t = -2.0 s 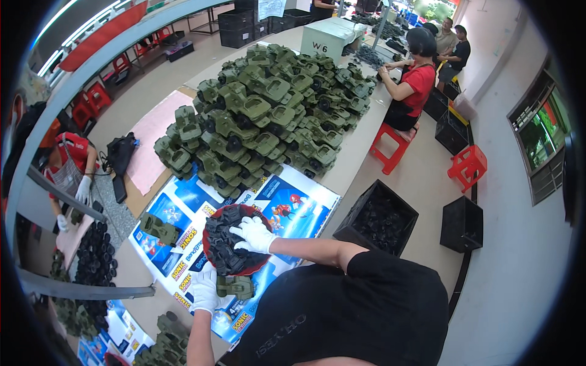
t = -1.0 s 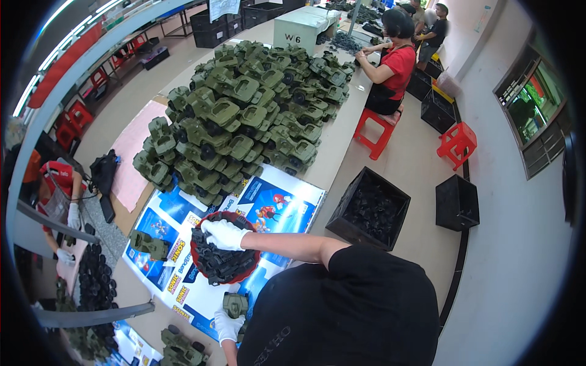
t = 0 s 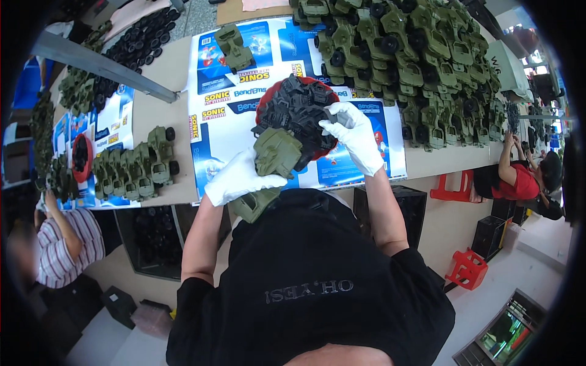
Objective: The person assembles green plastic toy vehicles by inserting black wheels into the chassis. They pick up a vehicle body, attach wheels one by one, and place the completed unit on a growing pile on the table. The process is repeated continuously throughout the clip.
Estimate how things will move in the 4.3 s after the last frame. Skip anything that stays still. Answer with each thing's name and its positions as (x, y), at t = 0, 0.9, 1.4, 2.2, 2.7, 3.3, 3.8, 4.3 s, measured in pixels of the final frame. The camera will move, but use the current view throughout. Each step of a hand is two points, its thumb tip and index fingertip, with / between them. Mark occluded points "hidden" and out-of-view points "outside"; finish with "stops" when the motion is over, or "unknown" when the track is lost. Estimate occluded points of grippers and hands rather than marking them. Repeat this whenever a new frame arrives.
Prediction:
green toy vehicle: (267, 172) (295, 187) (297, 190) (313, 207) (311, 200) (359, 144) (397, 126) (399, 134)
black plastic toy part: (331, 120) (331, 136) (335, 142) hidden hidden hidden hidden hidden
left hand: (288, 183)/(278, 151) (319, 193)/(306, 161) (324, 196)/(310, 162) (296, 215)/(312, 169) (299, 214)/(310, 160) (371, 151)/(346, 126) (304, 117)/(302, 108) (219, 62)/(235, 48)
right hand: (327, 124)/(327, 112) (351, 103)/(310, 131) (349, 117)/(318, 137) (331, 158)/(312, 170) (314, 153)/(300, 162) (339, 180)/(371, 151) (384, 140)/(400, 126) (343, 145)/(349, 135)

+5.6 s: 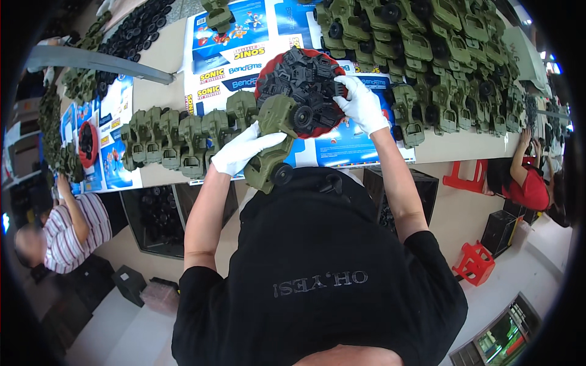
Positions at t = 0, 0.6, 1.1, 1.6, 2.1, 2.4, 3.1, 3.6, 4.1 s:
green toy vehicle: (274, 142) (289, 152) (280, 159) (283, 164) (278, 174) (264, 176) (264, 182) (272, 188) (281, 189)
black plastic toy part: (339, 91) (335, 115) (338, 108) (322, 106) (319, 111) (316, 114) (310, 123) (321, 131) (328, 141)
left hand: (282, 135)/(283, 118) (310, 166)/(297, 123) (308, 164)/(304, 122) (312, 165)/(308, 126) (302, 174)/(303, 143) (287, 179)/(291, 141) (288, 191)/(280, 146) (302, 194)/(291, 155) (303, 199)/(290, 153)
right hand: (338, 98)/(338, 81) (339, 98)/(329, 111) (353, 77)/(321, 94) (334, 76)/(306, 97) (337, 79)/(315, 92) (311, 88)/(299, 99) (292, 87)/(263, 119) (292, 96)/(271, 132) (289, 108)/(276, 139)

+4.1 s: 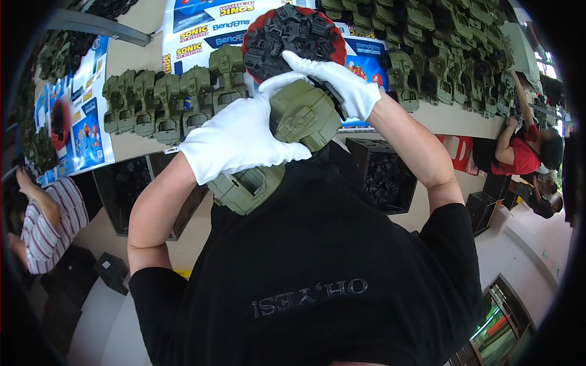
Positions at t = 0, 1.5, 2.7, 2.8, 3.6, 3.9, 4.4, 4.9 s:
green toy vehicle: (403, 81) (403, 81) (403, 81) (403, 81) (400, 76) (402, 87) (489, 121) hidden
green toy vehicle: (277, 145) (266, 112) (247, 166) (235, 164) (353, 93) (343, 90) (348, 81) (424, 80)
left hand: (303, 157)/(284, 107) (270, 109)/(282, 93) (266, 190)/(259, 148) (250, 187)/(253, 136) (367, 89)/(364, 86) (355, 79)/(352, 79) (356, 70)/(351, 72) (431, 74)/(423, 67)
right hand: (288, 53)/(269, 90) (292, 111)/(301, 34) (269, 104)/(256, 122) (246, 103)/(234, 118) (387, 97)/(414, 100) (387, 105)/(407, 99) (477, 141)/(486, 136) (481, 111)/(491, 106)

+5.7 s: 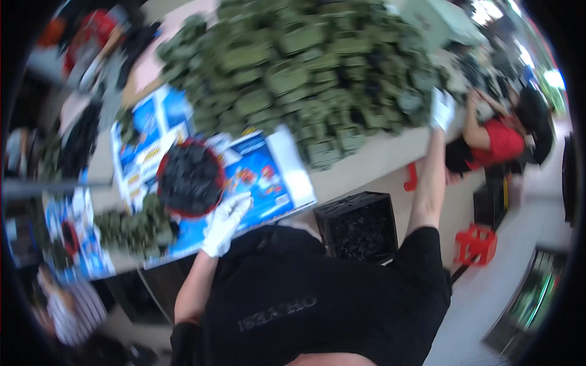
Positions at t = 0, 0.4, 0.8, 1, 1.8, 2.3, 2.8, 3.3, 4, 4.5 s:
green toy vehicle: (159, 222) (159, 222) (159, 222) (159, 222) (159, 222) (166, 223) (149, 230) (146, 233) (153, 245) (147, 250)
black plastic toy part: hidden hidden hidden hidden (170, 158) (206, 250) (206, 261) (199, 254) (179, 224) (170, 211)
left hand: (250, 207)/(252, 197) (159, 238)/(156, 235) (166, 210)/(158, 204) (167, 205)/(160, 210) (173, 216)/(164, 222) (176, 216)/(175, 217) (161, 220)/(162, 213) (159, 226)/(160, 211) (168, 252)/(168, 226) (166, 251)/(168, 220)
right hand: (437, 93)/(442, 93) (259, 210)/(259, 201) (189, 226)/(198, 219) (205, 206)/(212, 201) (171, 166)/(170, 159) (200, 249)/(197, 244) (191, 263)/(205, 247) (195, 266)/(200, 254) (179, 221)/(172, 206) (163, 200)/(165, 206)

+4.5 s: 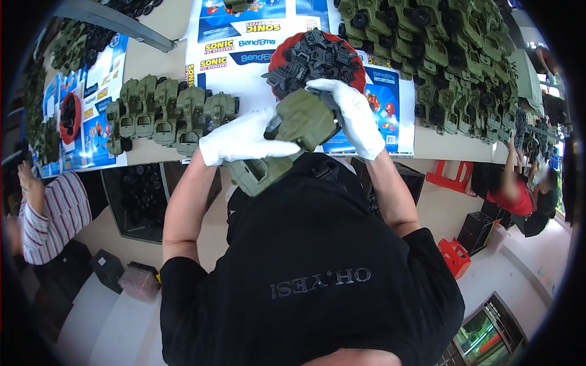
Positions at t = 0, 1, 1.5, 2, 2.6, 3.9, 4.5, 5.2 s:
green toy vehicle: (282, 142) (299, 146) (299, 153) (306, 152) (320, 182) (425, 118) (407, 112) (407, 112)
green toy vehicle: (236, 5) (236, 5) (236, 5) (236, 5) (236, 5) (236, 5) outside (222, 58)
black plastic toy part: (328, 101) (346, 97) (343, 105) (350, 115) hidden hidden hidden hidden
left hand: (295, 151)/(291, 111) (315, 151)/(302, 116) (315, 154)/(304, 120) (306, 164)/(301, 108) (305, 188)/(315, 128) (311, 123)/(312, 117) (247, 2)/outside (244, 53)/(225, 54)
right hand: (337, 84)/(310, 91) (360, 71)/(321, 81) (350, 81)/(316, 92) (336, 74)/(306, 95) (338, 120)/(314, 130) (423, 149)/(438, 126) (378, 119)/(389, 108) (353, 80)/(357, 71)

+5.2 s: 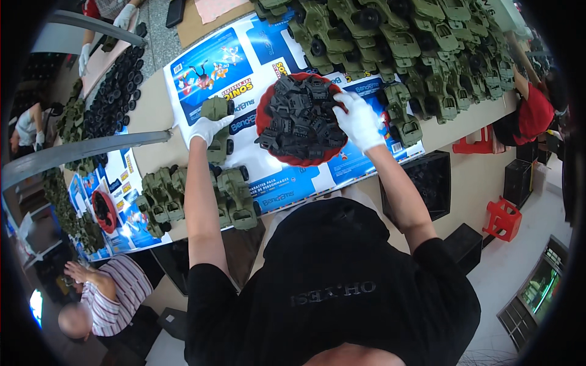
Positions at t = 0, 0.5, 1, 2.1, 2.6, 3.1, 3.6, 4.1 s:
green toy vehicle: (217, 128) (214, 139) (290, 186) (301, 216) (311, 206) (325, 229) (392, 133) (419, 100)
black plastic toy part: (337, 104) (325, 95) (318, 147) (327, 153) (342, 179) hidden hidden hidden
left hand: (233, 118)/(218, 122) (227, 128)/(223, 120) (312, 191)/(284, 152) (324, 217)/(304, 172) (309, 216)/(304, 164) (317, 230)/(327, 188) (405, 137)/(371, 108) (399, 92)/(414, 103)
right hand: (336, 109)/(337, 98) (325, 90)/(321, 86) (329, 133)/(323, 132) (331, 129)/(304, 151) (322, 134)/(303, 155) (334, 176)/(322, 187) (382, 171)/(409, 135) (412, 123)/(437, 106)

